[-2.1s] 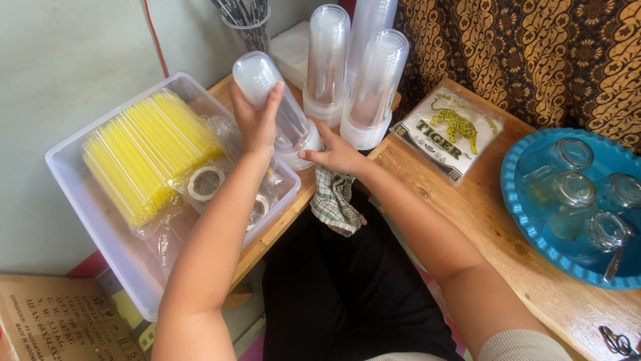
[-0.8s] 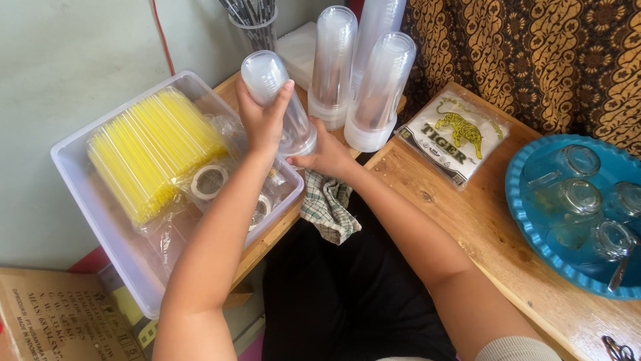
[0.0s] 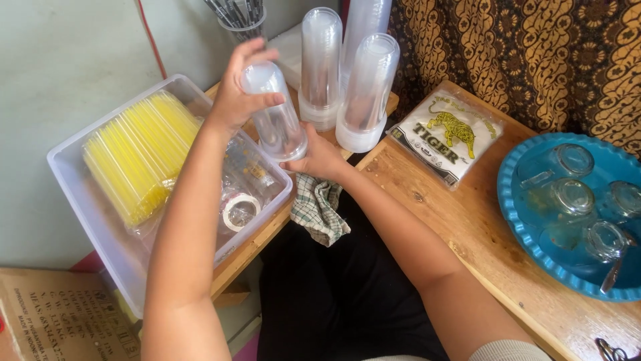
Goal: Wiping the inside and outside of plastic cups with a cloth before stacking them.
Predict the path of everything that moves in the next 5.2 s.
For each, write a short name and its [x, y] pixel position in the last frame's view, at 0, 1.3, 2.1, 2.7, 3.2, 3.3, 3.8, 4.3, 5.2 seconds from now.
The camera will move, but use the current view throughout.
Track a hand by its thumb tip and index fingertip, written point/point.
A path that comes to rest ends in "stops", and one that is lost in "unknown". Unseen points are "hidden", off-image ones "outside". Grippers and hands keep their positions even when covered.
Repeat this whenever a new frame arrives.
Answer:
clear plastic cup: [273, 110] [179, 105] [286, 142] [303, 148] [315, 157] [313, 165] [310, 182] [301, 186] [333, 197]
green checkered cloth: [319, 209] [319, 209] [389, 181] [391, 160] [356, 175] [355, 185] [342, 184] [341, 185] [317, 186]
short stack of clear plastic cups: [277, 120] [273, 117] [275, 99] stops
left hand: [285, 95]/[262, 47] [180, 117]/[66, 117] [300, 146]/[237, 124] [275, 148]/[238, 130] [308, 176]/[253, 134] [332, 195]/[280, 137] [351, 212]/[328, 163] [342, 211]/[315, 165] [359, 225]/[358, 212]
right hand: [277, 167]/[297, 124] [289, 154]/[312, 137] [369, 165]/[382, 154] [389, 185]/[396, 144] [357, 179]/[353, 150] [361, 182]/[352, 157] [344, 204]/[355, 168] [359, 208]/[366, 170] [334, 215]/[329, 187]

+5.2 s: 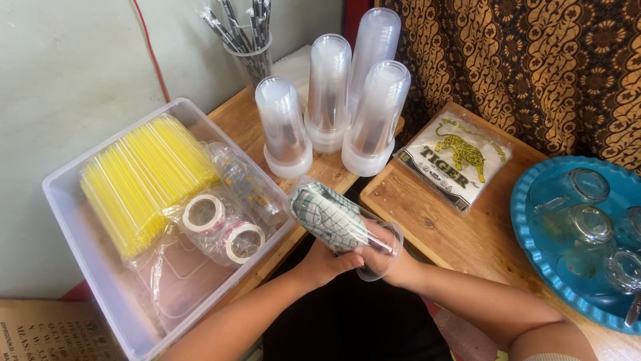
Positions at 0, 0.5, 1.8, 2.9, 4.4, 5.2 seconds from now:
clear plastic cup: [345, 227] [349, 239] [343, 230] [346, 223] [348, 228] [345, 229]
left hand: [373, 258]/[371, 242] [371, 260]/[365, 227] [320, 218]/[343, 195] [345, 218]/[324, 192] [344, 228]/[335, 189] [334, 226]/[331, 192]
right hand: [345, 245]/[339, 215] [373, 244]/[345, 213] [349, 249]/[342, 201] [349, 240]/[340, 193] [348, 248]/[346, 197] [341, 251]/[336, 223]

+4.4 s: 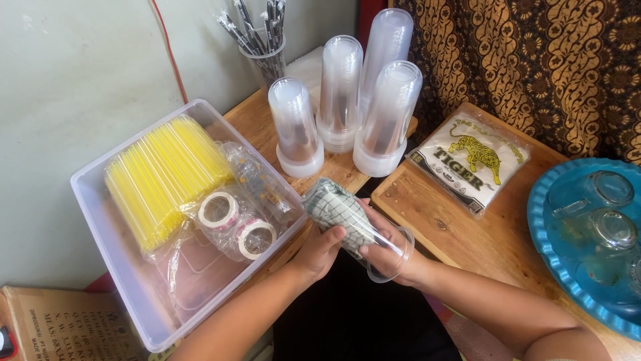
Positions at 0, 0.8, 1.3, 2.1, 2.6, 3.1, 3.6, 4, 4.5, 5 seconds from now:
clear plastic cup: [357, 228] [354, 229] [351, 230] [325, 231] [332, 222] [309, 214] [351, 226] [361, 237] [363, 239] [349, 217]
green checkered cloth: [340, 214] [332, 211] [342, 221] [358, 233] [362, 239] [400, 200] [388, 223] [404, 211] [399, 214] [378, 220]
left hand: [353, 228]/[344, 189] [342, 226]/[341, 192] [349, 238]/[353, 195] [361, 273]/[302, 192] [346, 256]/[335, 188] [305, 244]/[305, 180] [347, 227]/[349, 198] [361, 241]/[365, 207] [367, 239]/[370, 211] [351, 215]/[349, 193]
right hand: [356, 247]/[355, 197] [350, 251]/[345, 223] [362, 260]/[346, 205] [380, 225]/[339, 214] [386, 278]/[349, 231] [406, 210]/[381, 185] [383, 276]/[382, 205] [390, 238]/[402, 192] [384, 236]/[400, 190] [367, 254]/[370, 212]

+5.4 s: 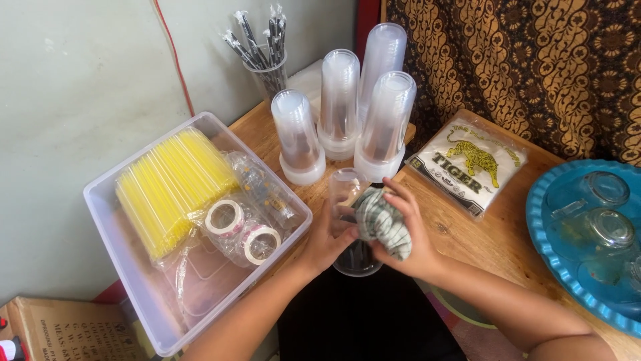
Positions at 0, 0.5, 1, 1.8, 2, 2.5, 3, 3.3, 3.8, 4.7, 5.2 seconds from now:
clear plastic cup: [353, 221] [352, 223] [345, 222] [344, 224] [350, 232] [348, 236] [360, 261] [356, 275] [360, 271] [354, 257] [354, 265]
green checkered cloth: [382, 222] [377, 217] [377, 219] [375, 239] [380, 221] [378, 230] [390, 204] [386, 212] [389, 204] [385, 209] [386, 212]
left hand: [358, 228]/[349, 197] [355, 220]/[344, 186] [340, 212]/[345, 197] [333, 209]/[340, 196] [348, 219]/[345, 194] [354, 233]/[349, 199] [373, 276]/[366, 226] [366, 283]/[373, 244] [374, 276]/[378, 240] [371, 263]/[363, 220] [362, 256]/[375, 237]
right hand: [372, 240]/[387, 197] [371, 232]/[373, 205] [370, 235]/[374, 210] [367, 256]/[369, 234] [374, 234]/[380, 209] [373, 248]/[377, 227] [386, 213]/[386, 194] [385, 222]/[380, 204] [390, 207]/[388, 190] [383, 209]/[377, 191] [385, 215]/[374, 208]

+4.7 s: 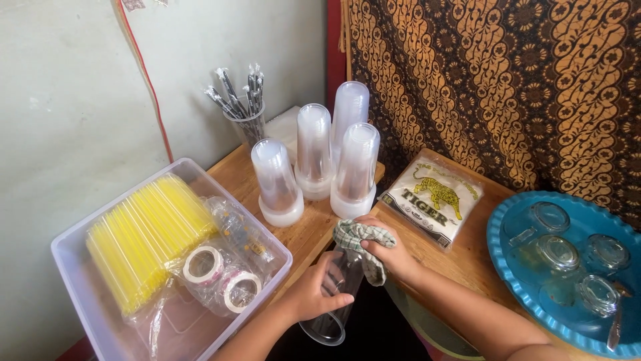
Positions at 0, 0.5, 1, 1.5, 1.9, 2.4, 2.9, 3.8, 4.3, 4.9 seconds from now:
clear plastic cup: [337, 293] [336, 302] [336, 305] [341, 301] [335, 298] [338, 286] [346, 294] [330, 271] [331, 272] [337, 268]
green checkered cloth: [363, 244] [364, 246] [363, 248] [359, 243] [366, 240] [371, 242] [374, 241] [352, 271] [359, 257] [366, 253]
left hand: [352, 298]/[343, 255] [343, 292]/[355, 272] [347, 296]/[357, 269] [353, 294]/[350, 262] [336, 279]/[360, 260] [348, 275]/[344, 246] [358, 294]/[353, 254] [323, 245]/[331, 228] [323, 253]/[333, 226] [319, 251]/[330, 226]
right hand: [361, 244]/[355, 227] [364, 249]/[353, 243] [365, 255]/[350, 229] [356, 245]/[348, 237] [367, 238]/[349, 240] [360, 247]/[360, 225] [362, 232]/[364, 229] [349, 293]/[349, 265] [360, 273]/[360, 251] [360, 259]/[365, 239]

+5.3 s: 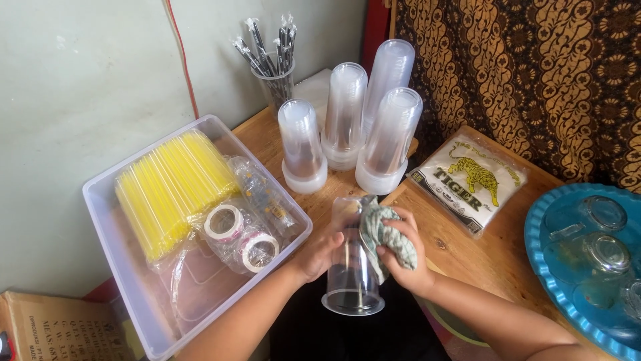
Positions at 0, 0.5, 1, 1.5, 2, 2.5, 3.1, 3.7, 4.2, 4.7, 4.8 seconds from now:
clear plastic cup: [352, 256] [347, 251] [344, 243] [346, 240] [350, 241] [349, 246] [346, 247] [357, 252] [349, 247] [351, 238] [350, 239]
green checkered cloth: [387, 236] [371, 250] [366, 259] [371, 237] [371, 231] [377, 239] [371, 242] [392, 224] [371, 253] [382, 234] [373, 242]
left hand: [344, 235]/[358, 210] [329, 216]/[359, 216] [337, 220]/[351, 205] [345, 217]/[349, 205] [335, 214]/[348, 202] [350, 220]/[349, 203] [341, 214]/[346, 209] [343, 223]/[347, 214] [343, 220]/[349, 201] [349, 226]/[344, 195] [350, 229]/[344, 195]
right hand: [378, 246]/[385, 225] [370, 270]/[371, 244] [364, 280]/[363, 251] [367, 249]/[371, 224] [356, 254]/[369, 219] [364, 250]/[371, 224] [359, 263]/[364, 228] [374, 229]/[385, 202] [364, 274]/[368, 245] [368, 247]/[380, 221] [363, 260]/[372, 233]

